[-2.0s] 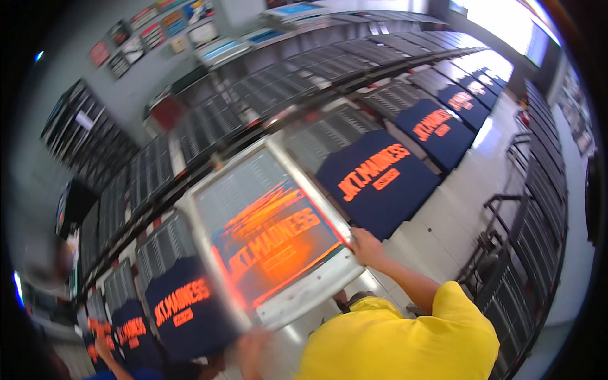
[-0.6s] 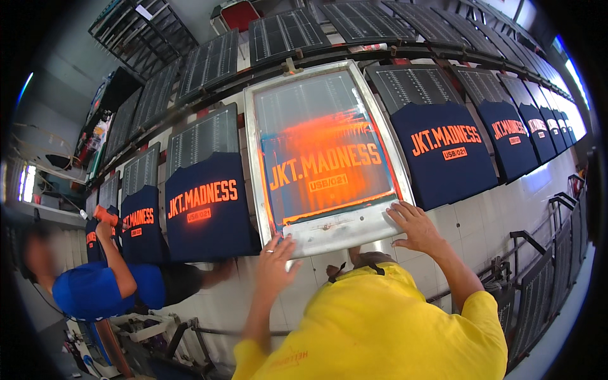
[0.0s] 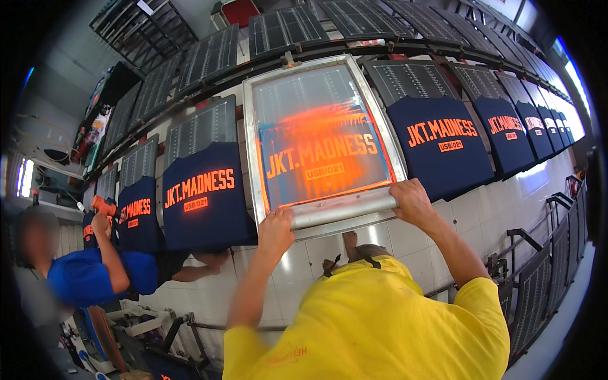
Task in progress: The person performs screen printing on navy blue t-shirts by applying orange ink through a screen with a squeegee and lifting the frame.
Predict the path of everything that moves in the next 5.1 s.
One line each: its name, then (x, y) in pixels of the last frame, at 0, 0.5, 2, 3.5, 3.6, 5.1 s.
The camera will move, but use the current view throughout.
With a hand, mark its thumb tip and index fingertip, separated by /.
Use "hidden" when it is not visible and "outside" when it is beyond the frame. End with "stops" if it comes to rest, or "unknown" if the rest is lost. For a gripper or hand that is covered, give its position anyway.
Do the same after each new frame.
metal-handled squeegee: (342, 208) (343, 202) (333, 218) (334, 204) (334, 201) (336, 215)
left hand: (285, 226)/(288, 216) (285, 220)/(289, 208) (277, 238)/(282, 226) (279, 216)/(285, 207) (278, 212)/(284, 203) (283, 236)/(287, 223)
right hand: (397, 206)/(394, 196) (398, 200)/(396, 192) (391, 209)/(387, 205) (391, 194)/(387, 187) (390, 190)/(386, 183) (388, 210)/(386, 200)

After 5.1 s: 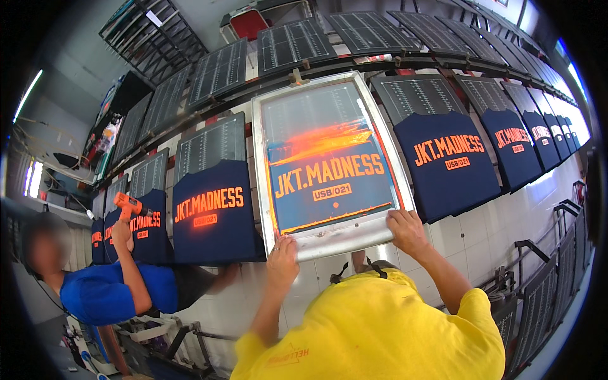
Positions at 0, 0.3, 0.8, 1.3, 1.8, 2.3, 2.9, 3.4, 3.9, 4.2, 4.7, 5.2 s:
aluminium screen printing frame: (327, 161) (327, 161) (325, 162) (322, 163) (325, 162) (326, 160) (428, 142) (437, 140) (436, 139) (435, 138) (434, 142) (445, 138)
metal-handled squeegee: (342, 236) (340, 242) (339, 242) (336, 246) (339, 241) (342, 242) (447, 217) (456, 207) (454, 208) (454, 208) (454, 209) (459, 203)
left hand: (290, 254)/(294, 243) (294, 264)/(296, 246) (262, 241)/(261, 240) (258, 239)/(260, 241) (257, 237)/(260, 237) (252, 234)/(257, 236) (367, 217)/(368, 218) (386, 204)/(383, 206) (388, 203)/(387, 207) (388, 204)/(383, 210) (390, 202)/(385, 212) (409, 198)/(404, 203)
right hand: (393, 230)/(391, 221) (384, 252)/(388, 226) (411, 203)/(409, 196) (408, 198)/(406, 197) (407, 193)/(406, 193) (414, 189)/(410, 195) (493, 175)/(489, 180) (497, 168)/(495, 174) (494, 169)/(491, 174) (493, 169)/(490, 173) (494, 166)/(490, 168) (491, 178)/(491, 168)

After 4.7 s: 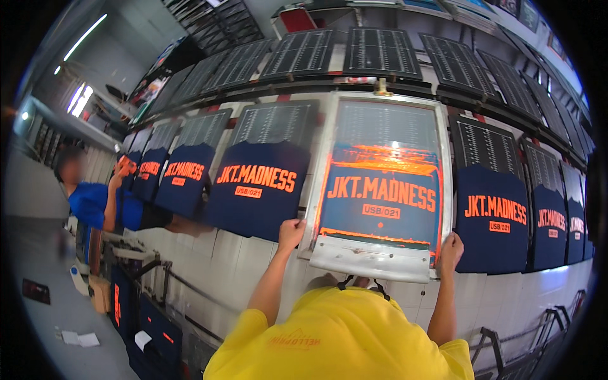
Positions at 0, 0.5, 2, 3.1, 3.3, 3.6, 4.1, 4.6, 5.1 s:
metal-handled squeegee: (371, 257) (374, 254) (383, 191) (385, 229) (395, 179) (392, 171) (378, 252) stops
left hand: (305, 221)/(300, 228) (305, 222)/(306, 225) (366, 270)/(363, 285) (364, 271)/(360, 284) (364, 271)/(360, 285) (362, 271)/(359, 285) (363, 270)/(359, 283) (365, 275)/(367, 281) (308, 236)/(309, 233)
right hand: (453, 234)/(451, 234) (430, 245)/(434, 233) (400, 198)/(401, 189) (405, 230)/(404, 224) (413, 186)/(412, 181) (411, 180)/(411, 174) (394, 267)/(398, 255) (385, 278)/(396, 258) (452, 247)/(456, 237)

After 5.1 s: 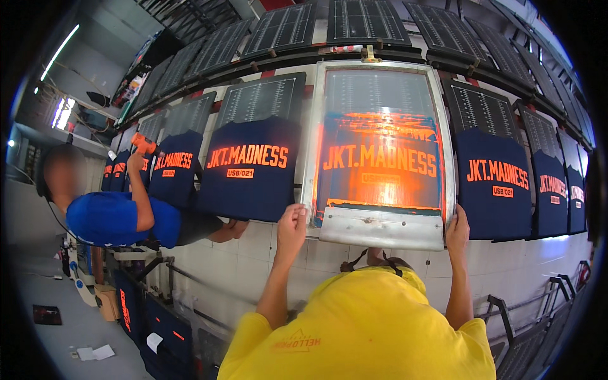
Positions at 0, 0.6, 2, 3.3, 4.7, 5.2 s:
metal-handled squeegee: (381, 228) (380, 230) (387, 216) (383, 161) (379, 142) (382, 228)
left hand: (306, 213)/(307, 209) (297, 207)/(297, 206) (327, 218)/(333, 208) (322, 164)/(328, 156) (321, 143)/(327, 136) (324, 224)/(333, 214)
right hand: (456, 215)/(458, 205) (454, 210)/(452, 205) (437, 232)/(438, 222) (437, 168)/(436, 161) (431, 153)/(430, 147) (435, 237)/(435, 228)

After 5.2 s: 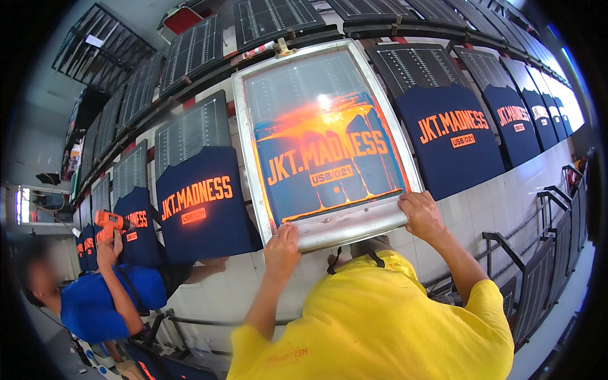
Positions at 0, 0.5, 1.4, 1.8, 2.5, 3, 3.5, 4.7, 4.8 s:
aluminium screen printing frame: (321, 142) (321, 142) (321, 142) (321, 142) (323, 142) (321, 142) (322, 143) (343, 134) (369, 128)
metal-handled squeegee: (349, 224) (329, 152) (332, 168) (345, 223) (346, 227) (343, 230) (344, 230) (369, 227) (398, 222)
left hand: (290, 240)/(294, 228) (272, 174)/(276, 163) (265, 196)/(269, 183) (290, 245)/(293, 232) (260, 230)/(255, 225) (255, 228)/(254, 229) (255, 223)/(259, 227) (264, 222)/(270, 225) (294, 217)/(298, 217)
right hand: (407, 213)/(403, 205) (384, 145)/(382, 137) (398, 157)/(397, 151) (399, 216)/(399, 206) (418, 184)/(418, 172) (414, 177)/(411, 172) (413, 173)/(412, 171) (440, 163)/(436, 173) (462, 159)/(457, 167)

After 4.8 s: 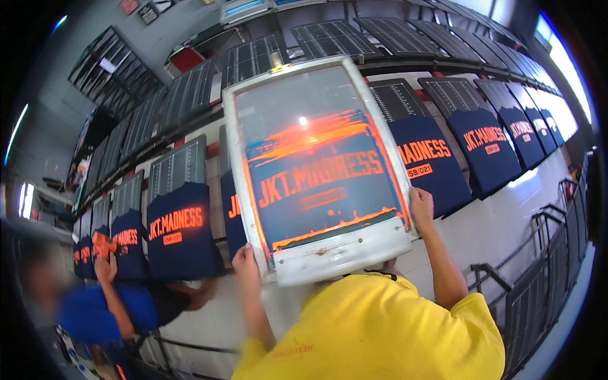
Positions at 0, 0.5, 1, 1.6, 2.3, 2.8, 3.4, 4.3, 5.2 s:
aluminium screen printing frame: (315, 168) (406, 158) (404, 156) (402, 150) (402, 146) (402, 149) (412, 152) (408, 145) (404, 146)
metal-handled squeegee: (342, 254) (427, 233) (425, 226) (421, 219) (420, 218) (419, 220) (426, 212) (401, 133) (393, 138)
left hand: (249, 245)/(253, 246) (349, 229)/(348, 229) (347, 226)/(346, 229) (343, 216)/(342, 220) (342, 217)/(339, 223) (341, 214)/(336, 224) (413, 243)/(416, 249) (422, 232)/(424, 248) (423, 233)/(425, 246)
right hand: (414, 190)/(411, 199) (475, 180)/(475, 189) (469, 175)/(468, 183) (465, 171)/(464, 179) (462, 170)/(461, 177) (462, 167)/(459, 169) (448, 218)/(439, 204) (414, 135)/(412, 128) (408, 142)/(406, 136)

